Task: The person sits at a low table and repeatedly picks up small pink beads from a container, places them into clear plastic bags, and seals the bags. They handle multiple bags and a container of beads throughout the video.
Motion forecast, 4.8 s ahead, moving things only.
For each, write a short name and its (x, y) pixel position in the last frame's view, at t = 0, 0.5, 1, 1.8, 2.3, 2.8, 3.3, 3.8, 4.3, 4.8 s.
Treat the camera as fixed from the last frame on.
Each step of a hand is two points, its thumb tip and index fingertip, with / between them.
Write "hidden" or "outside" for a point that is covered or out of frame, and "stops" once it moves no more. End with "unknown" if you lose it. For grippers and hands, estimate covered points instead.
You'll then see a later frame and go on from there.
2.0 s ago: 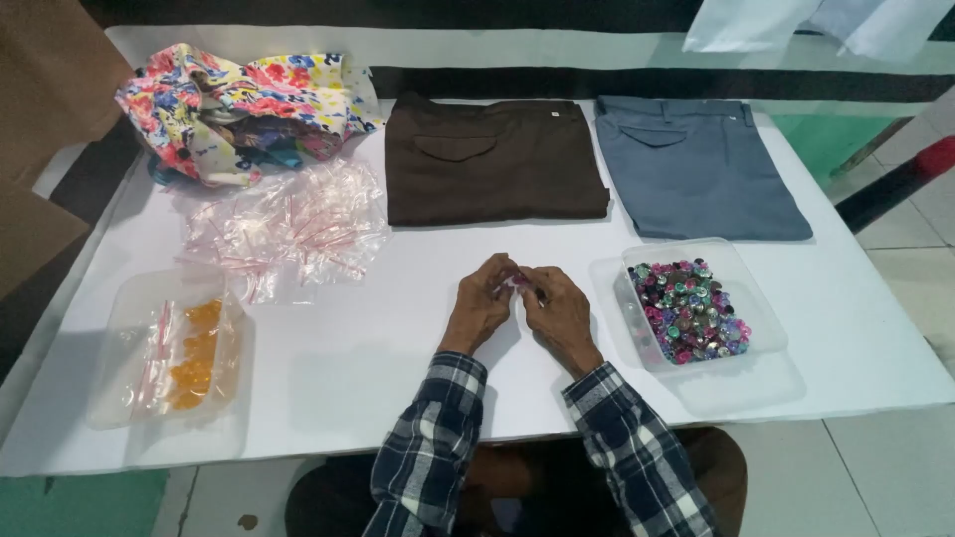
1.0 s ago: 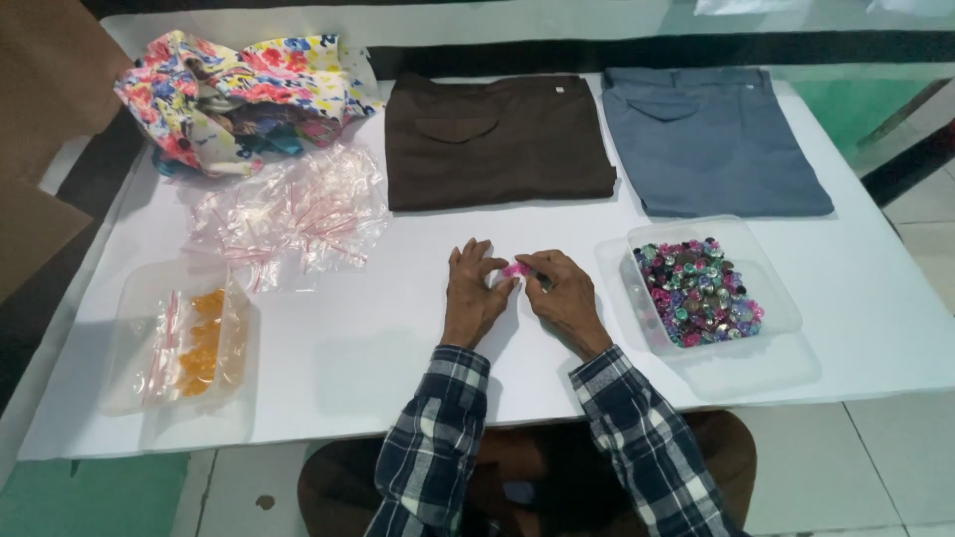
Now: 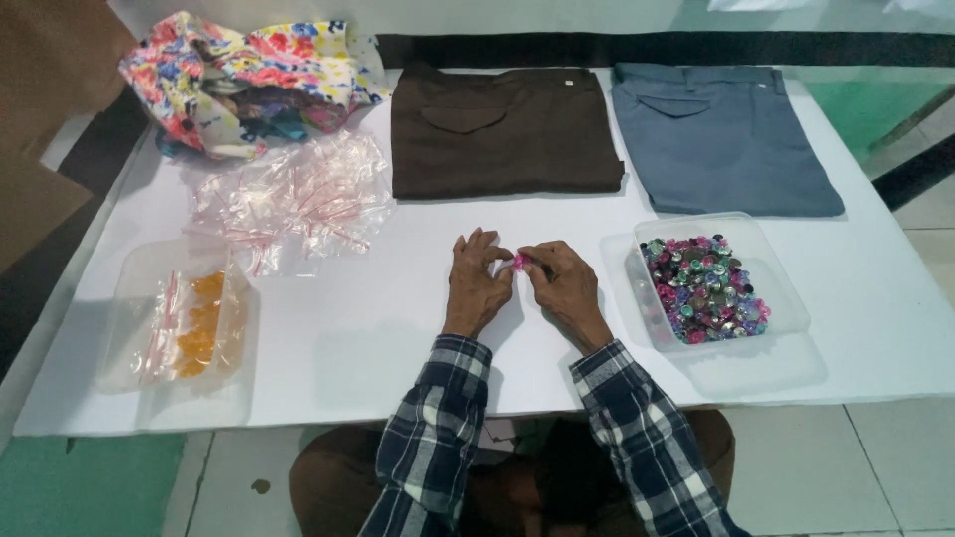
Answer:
left hand: (510, 270)/(513, 257) (512, 270)/(514, 258) (516, 271)/(512, 257) (500, 274)/(497, 266) (510, 278)/(509, 266) (646, 268)/(659, 261) (639, 263)/(658, 252) (649, 258)/(658, 261) (657, 249)/(668, 248) (661, 250)/(669, 245)
right hand: (527, 268)/(519, 251) (527, 271)/(519, 254) (522, 268)/(520, 250) (531, 264)/(530, 252) (528, 269)/(527, 258) (699, 282)/(701, 266) (688, 256)/(669, 250) (728, 247)/(704, 237) (738, 241)/(718, 233) (711, 266)/(701, 252)

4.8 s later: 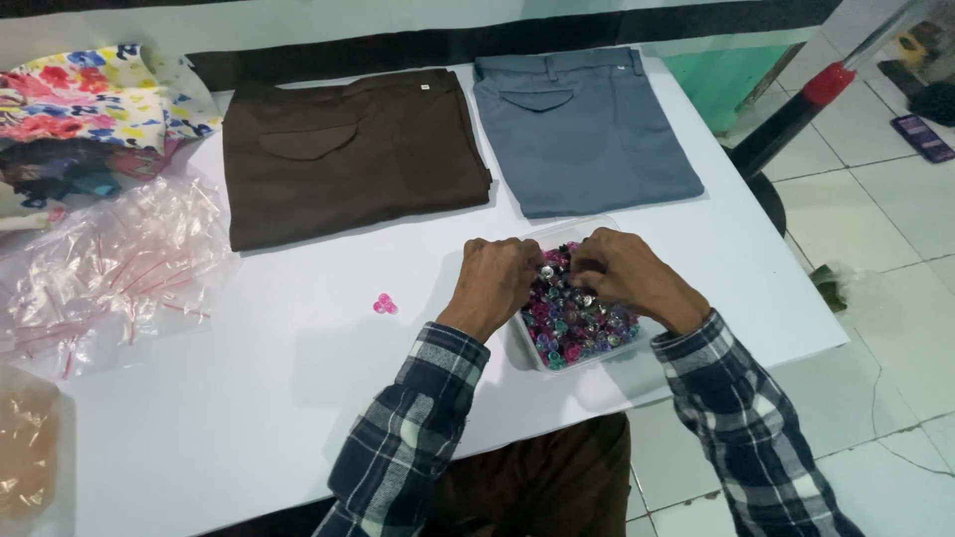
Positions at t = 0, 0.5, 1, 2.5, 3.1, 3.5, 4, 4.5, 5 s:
small pink beads: (385, 304) (385, 304) (385, 304) (373, 310) (374, 316) (375, 317) (372, 321) (373, 312) (372, 313)
left hand: (526, 273)/(535, 264) (522, 271)/(533, 261) (542, 269)/(547, 255) (370, 330)/(368, 314) (369, 337)/(367, 307) (373, 338)/(369, 311) (368, 343)/(371, 318) (369, 329)/(370, 308) (364, 332)/(364, 310)
right hand: (576, 282)/(568, 266) (546, 266)/(538, 256) (550, 261)/(537, 257) (368, 328)/(371, 306) (382, 332)/(373, 303) (382, 333)/(374, 300) (382, 332)/(370, 303) (381, 327)/(369, 298) (382, 327)/(372, 294)

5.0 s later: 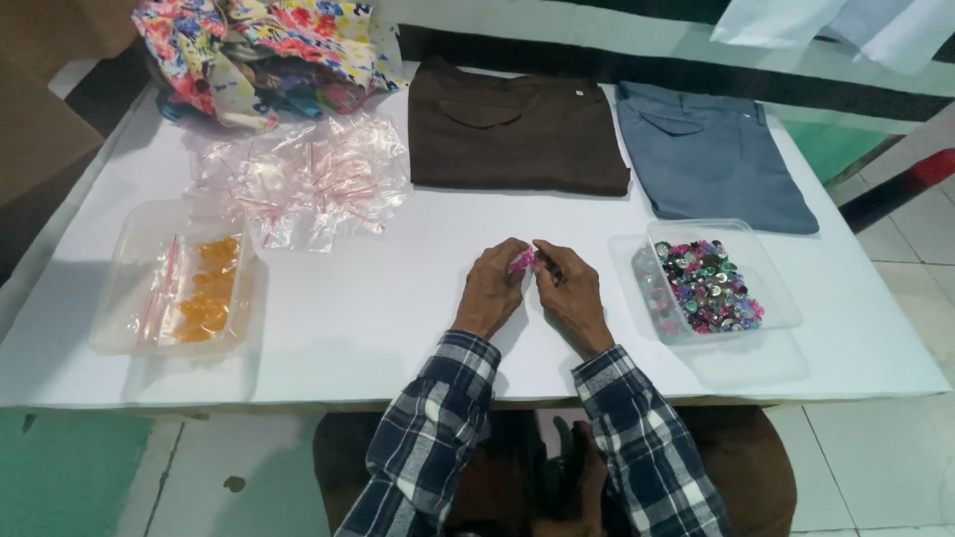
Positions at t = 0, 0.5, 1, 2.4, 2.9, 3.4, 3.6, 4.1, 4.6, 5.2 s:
left hand: (522, 271)/(529, 251) (520, 268)/(531, 250) (522, 268)/(530, 253) (676, 273)/(690, 275) (689, 282)/(699, 280) (712, 274)/(736, 253) (714, 273)/(732, 256) (591, 269)/(591, 257) (515, 273)/(515, 255) (512, 271)/(516, 253)
right hand: (539, 270)/(536, 240) (541, 270)/(541, 242) (541, 270)/(536, 244) (704, 294)/(701, 286) (723, 277)/(714, 264) (750, 258)/(737, 241) (754, 250)/(743, 239) (618, 262)/(624, 250) (529, 268)/(536, 253) (523, 268)/(528, 242)

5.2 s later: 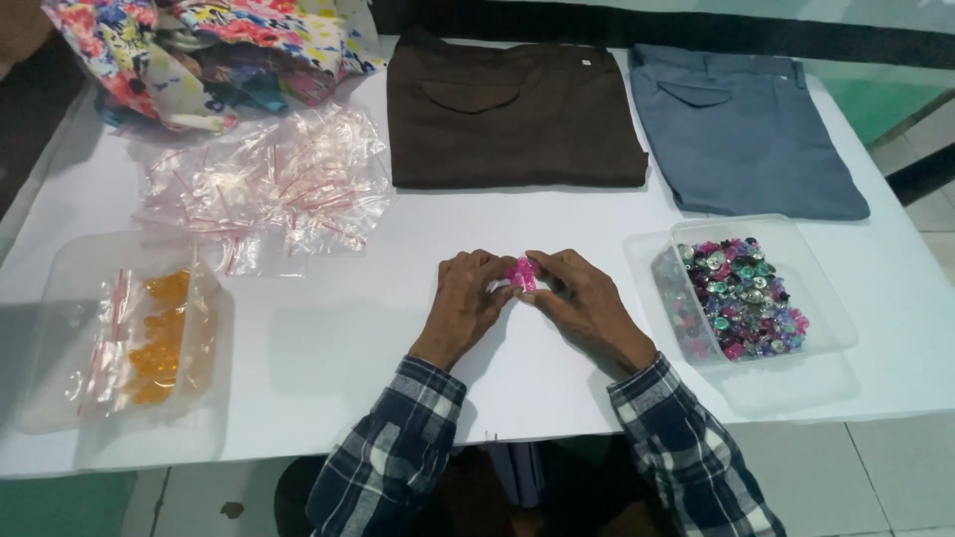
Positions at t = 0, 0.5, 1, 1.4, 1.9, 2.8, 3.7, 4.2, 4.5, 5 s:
small clear zip bag: hidden hidden hidden hidden (332, 199) (462, 246) (492, 249) (520, 264) (521, 258) (527, 270)
left hand: (512, 290)/(516, 268) (509, 296)/(514, 274) (499, 291)/(500, 275) (331, 250)/(329, 225) (333, 253)/(322, 220) (452, 280)/(434, 232) (473, 276)/(477, 263) (524, 286)/(531, 273) (512, 279)/(521, 273) (526, 288)/(537, 285)
right hand: (524, 290)/(530, 255) (520, 296)/(522, 262) (515, 302)/(518, 258) (385, 257)/(376, 240) (341, 203)/(333, 194) (495, 236)/(485, 231) (505, 258)/(545, 202) (523, 268)/(515, 261) (531, 275)/(523, 269) (532, 277)/(519, 276)

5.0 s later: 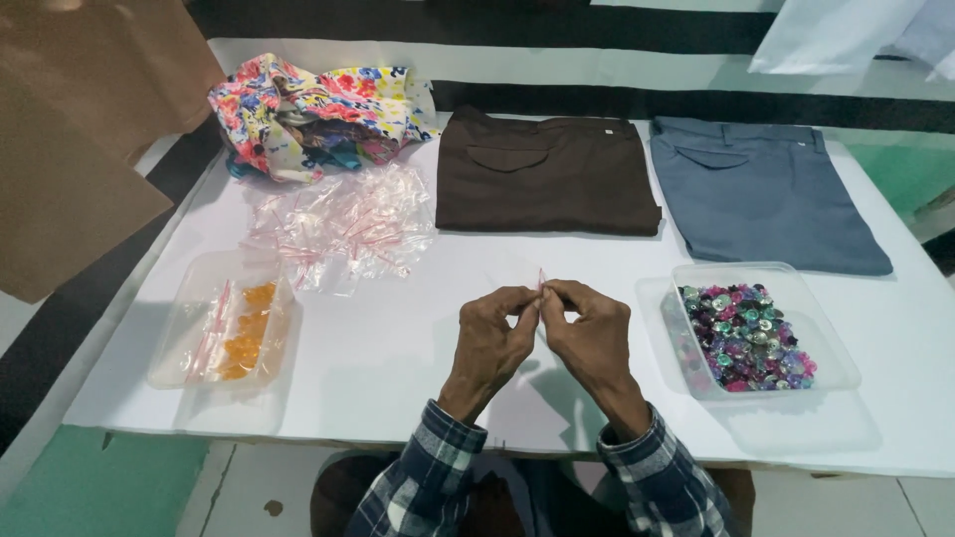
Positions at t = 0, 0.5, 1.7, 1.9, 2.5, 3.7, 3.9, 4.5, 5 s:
small clear zip bag: (542, 285) (519, 270) (534, 319) (535, 314) (523, 311) (489, 305) (495, 314) (487, 310) (495, 310)
left hand: (540, 299)/(549, 298) (508, 287)/(513, 280) (524, 322)/(519, 329) (530, 314)/(522, 321) (508, 310)/(511, 312) (473, 307)/(479, 299) (483, 310)/(488, 300) stops
right hand: (546, 291)/(535, 290) (539, 296)/(533, 279) (548, 338)/(551, 334) (543, 339)/(543, 337) (532, 322)/(521, 298) (553, 308)/(551, 296) (524, 304)/(518, 285) (544, 301)/(539, 286) (531, 313)/(526, 304)

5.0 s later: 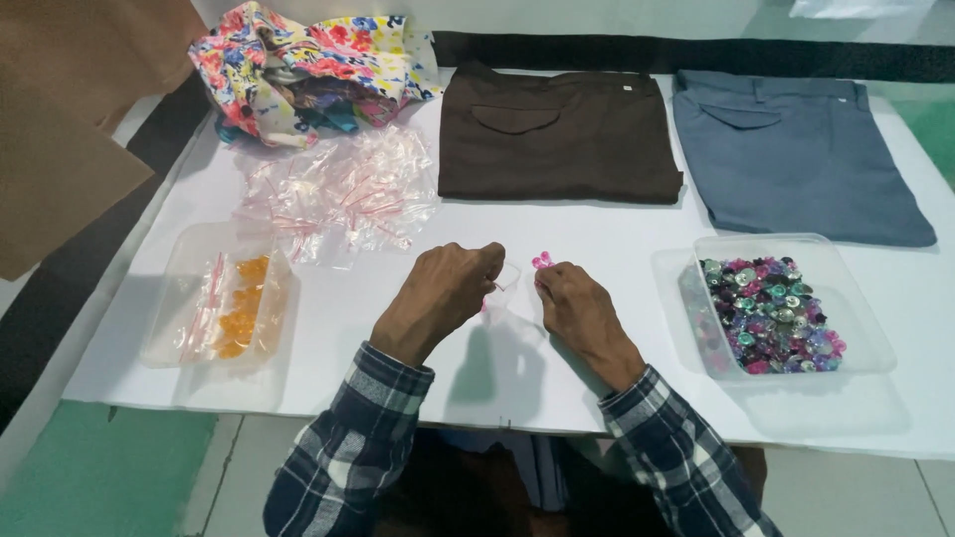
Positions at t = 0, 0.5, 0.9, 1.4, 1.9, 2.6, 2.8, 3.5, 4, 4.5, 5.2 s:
small pink beads: (542, 261) (515, 263) (493, 311) (487, 311) (485, 308) (451, 302) (454, 303) (460, 301) (497, 306) (479, 303) (471, 307)
small clear zip bag: (500, 291) (504, 291) (500, 297) (496, 294) (493, 291) (458, 286) (460, 288) (467, 286) (501, 294) (486, 293) (479, 291)
left hand: (483, 291)/(495, 275) (499, 283)/(503, 274) (492, 289)/(502, 274) (486, 292)/(494, 280) (481, 287)/(489, 273) (442, 282)/(449, 270) (444, 283)/(451, 276) (451, 283)/(460, 273) (493, 288)/(503, 275) (476, 290)/(484, 276) (465, 291)/(475, 278)
right hand: (540, 291)/(534, 280) (518, 268)/(511, 254) (560, 262)/(553, 246) (551, 288)/(552, 278) (540, 318)/(534, 302) (502, 343)/(489, 327) (508, 361)/(495, 344) (519, 363)/(501, 342) (515, 264)/(514, 236) (547, 250)/(541, 237) (541, 267)/(535, 258)

